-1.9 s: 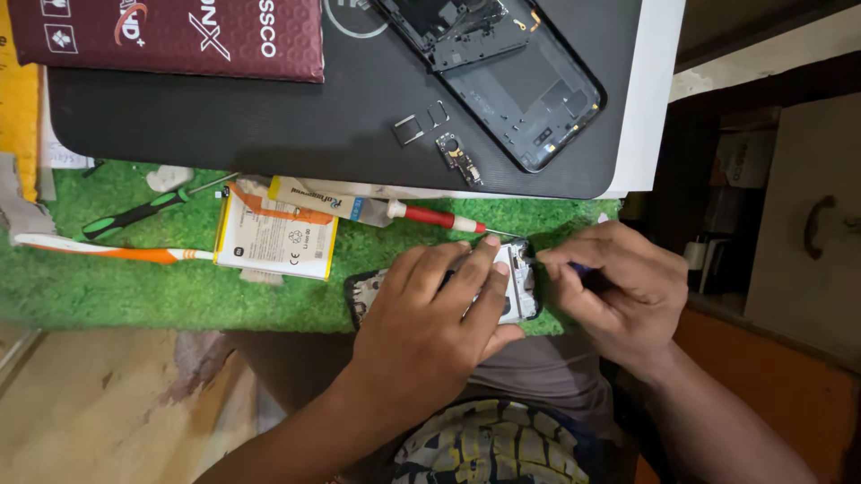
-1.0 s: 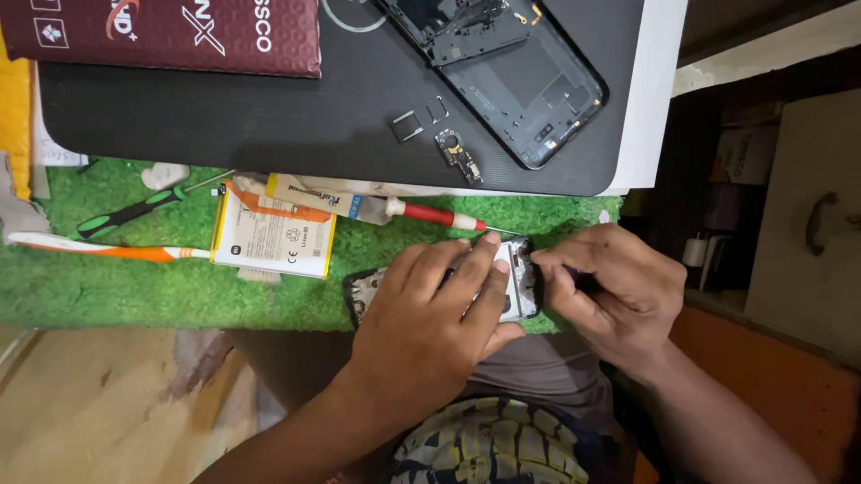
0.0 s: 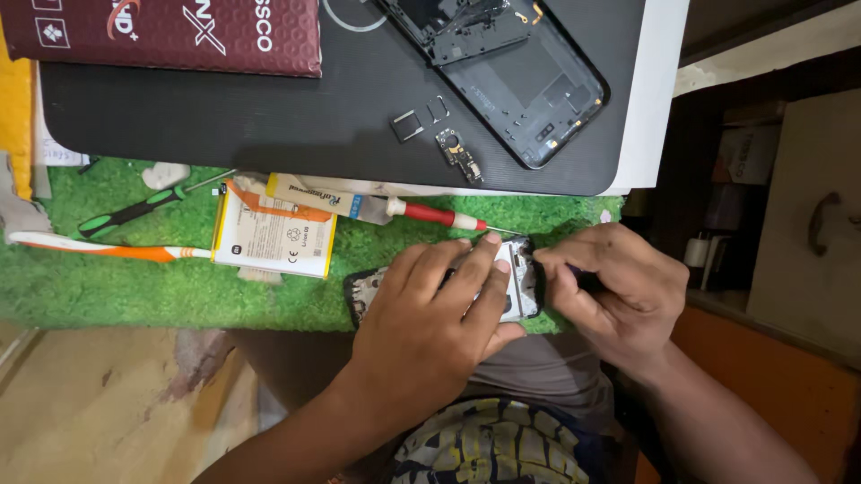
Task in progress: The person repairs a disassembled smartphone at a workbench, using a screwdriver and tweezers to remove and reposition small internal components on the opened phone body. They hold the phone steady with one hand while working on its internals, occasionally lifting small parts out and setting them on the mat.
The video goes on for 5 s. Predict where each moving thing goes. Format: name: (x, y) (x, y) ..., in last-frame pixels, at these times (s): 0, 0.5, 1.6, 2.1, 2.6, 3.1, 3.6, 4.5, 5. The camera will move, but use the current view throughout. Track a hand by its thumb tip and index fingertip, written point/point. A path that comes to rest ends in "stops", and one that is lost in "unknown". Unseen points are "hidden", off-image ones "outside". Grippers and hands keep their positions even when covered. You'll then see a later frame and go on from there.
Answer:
small blue and white pry tool: hidden hidden hidden hidden hidden hidden hidden (590, 250) (515, 222)
left hand: (514, 335)/(502, 263) (514, 334)/(502, 262) (514, 335)/(502, 261) (515, 336)/(502, 263) (514, 335)/(503, 262) (514, 337)/(501, 262) (516, 335)/(503, 260) (504, 334)/(495, 260) (512, 274)/(477, 211)
right hand: (550, 263)/(548, 247) (550, 262)/(549, 244) (550, 264)/(548, 248) (548, 264)/(548, 251) (549, 264)/(550, 249) (547, 263)/(547, 246) (549, 262)/(549, 249) (577, 251)/(591, 236) (529, 239)/(541, 202)

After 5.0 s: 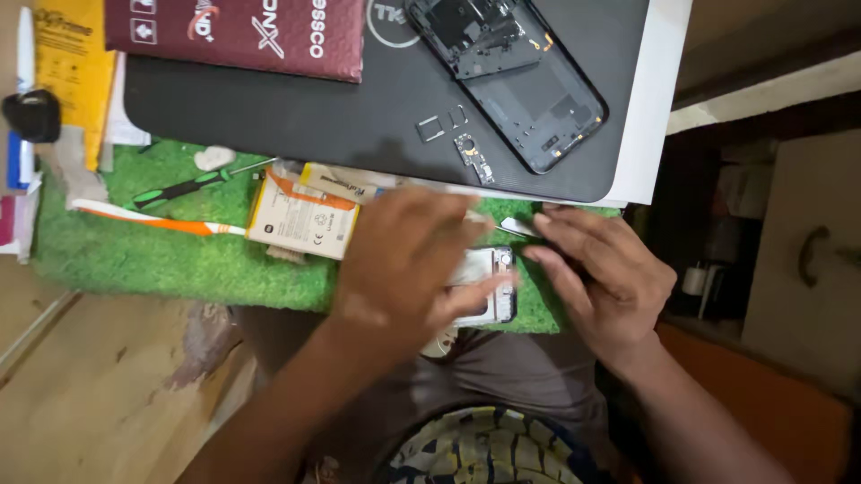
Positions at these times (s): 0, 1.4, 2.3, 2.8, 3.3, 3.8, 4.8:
small black circuit board: (474, 159) (452, 269) (438, 272) (438, 272) (457, 271) (481, 284) (491, 294)
small white cleaning wad: (214, 157) (214, 157) (215, 173) (502, 285) (524, 263) (531, 264) (547, 269)
left hand: (514, 279)/(485, 216) (432, 294)/(443, 260) (251, 183)/(216, 182) (442, 314)/(419, 283) (425, 289)/(437, 269) (465, 337)/(467, 311) (489, 311)/(499, 271)
right hand: (531, 251)/(544, 215) (532, 263)/(534, 247) (541, 262)/(543, 248) (513, 299)/(518, 285) (531, 276)/(545, 252) (534, 298)/(532, 267) (547, 286)/(541, 270)

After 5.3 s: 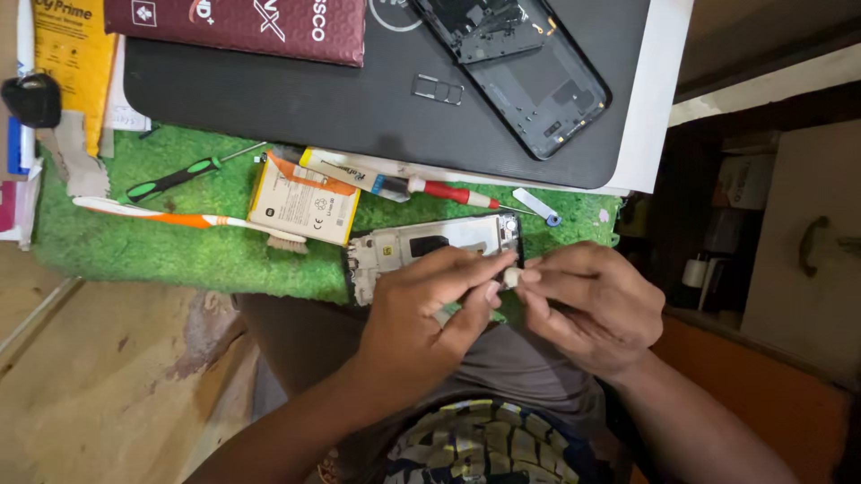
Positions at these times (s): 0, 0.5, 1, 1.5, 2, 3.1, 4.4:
small black circuit board: (496, 284) (484, 278) (478, 278) (477, 274) (477, 268) (478, 261) (477, 257)
small white cleaning wad: (513, 277) (499, 281) (502, 278) (527, 254) (493, 259) (501, 247) (500, 245)
left hand: (487, 292)/(511, 254) (480, 280)/(487, 244) (483, 289)/(470, 247) (451, 277)/(458, 243) (467, 287)/(477, 249) (470, 280)/(467, 255) (472, 277)/(467, 252)
right hand: (522, 289)/(535, 274) (519, 293)/(520, 273) (517, 291)/(522, 281) (533, 263)/(541, 247) (509, 269)/(512, 252) (512, 258)/(523, 238) (508, 263)/(509, 240)

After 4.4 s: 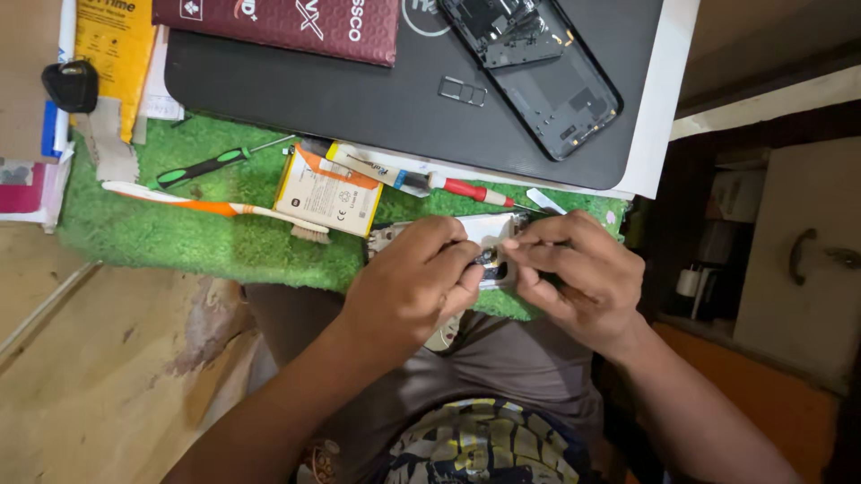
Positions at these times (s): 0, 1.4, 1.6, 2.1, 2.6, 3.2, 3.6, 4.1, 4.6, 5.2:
right hand: (514, 265)/(516, 242) (508, 262)/(511, 248) (504, 270)/(508, 261) (500, 274)/(510, 263) (504, 259)/(509, 242) (508, 253)/(514, 236) (513, 251)/(518, 230) (510, 258)/(503, 237) (507, 268)/(492, 250) (518, 246)/(522, 220)

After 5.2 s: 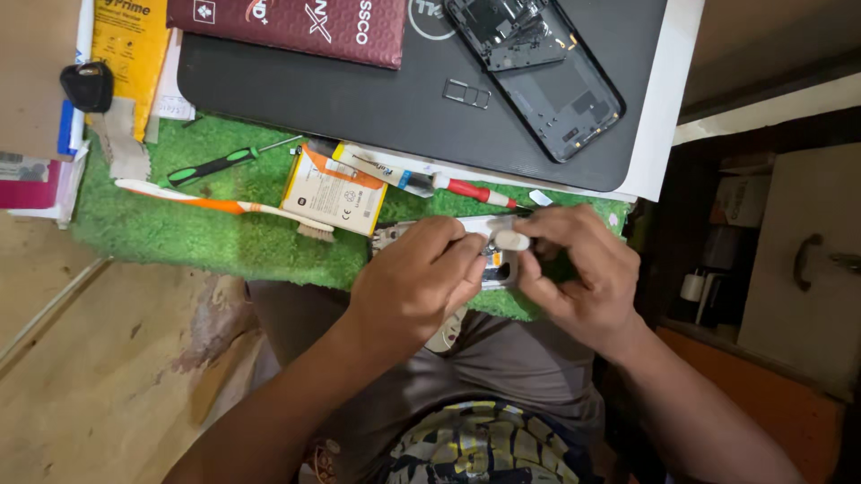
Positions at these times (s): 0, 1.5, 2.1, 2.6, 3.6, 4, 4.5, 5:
right hand: (521, 248)/(525, 222) (515, 251)/(523, 228) (519, 242)/(529, 223) (514, 248)/(522, 228) (502, 253)/(512, 237) (504, 252)/(515, 235) (512, 242)/(519, 226) (511, 241)/(519, 224)

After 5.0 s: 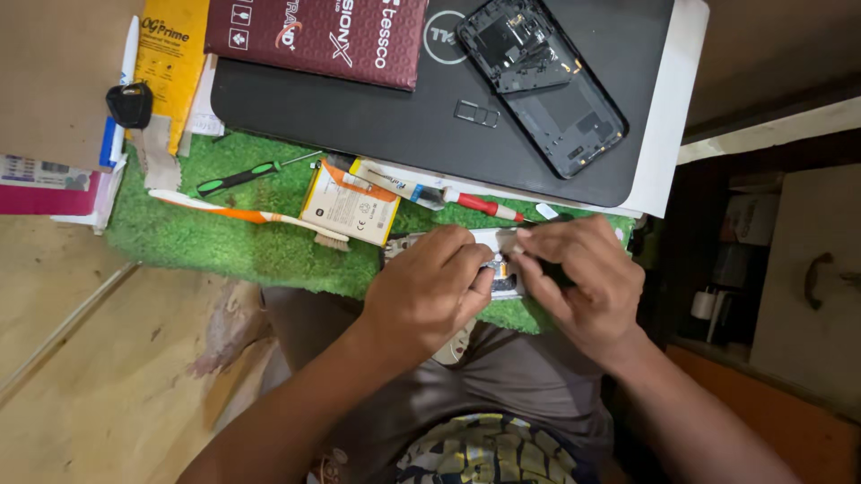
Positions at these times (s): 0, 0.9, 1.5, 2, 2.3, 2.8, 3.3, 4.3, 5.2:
small white cleaning wad: (510, 242) (513, 242) (523, 239) (515, 267) (514, 267) (515, 268) (556, 252) (525, 257) (516, 265)
left hand: (489, 278)/(486, 255) (491, 278)/(488, 255) (494, 278)/(490, 257) (493, 278)/(488, 257) (494, 276)/(487, 256) (495, 280)/(490, 257) (494, 279)/(491, 259) (491, 270)/(497, 241) (489, 278)/(492, 252)
right hand: (519, 255)/(527, 238) (522, 255)/(529, 235) (528, 250)/(539, 232) (518, 280)/(520, 264) (520, 280)/(525, 261) (523, 282)/(525, 267) (556, 257)/(554, 230) (525, 269)/(540, 240) (518, 275)/(532, 252)

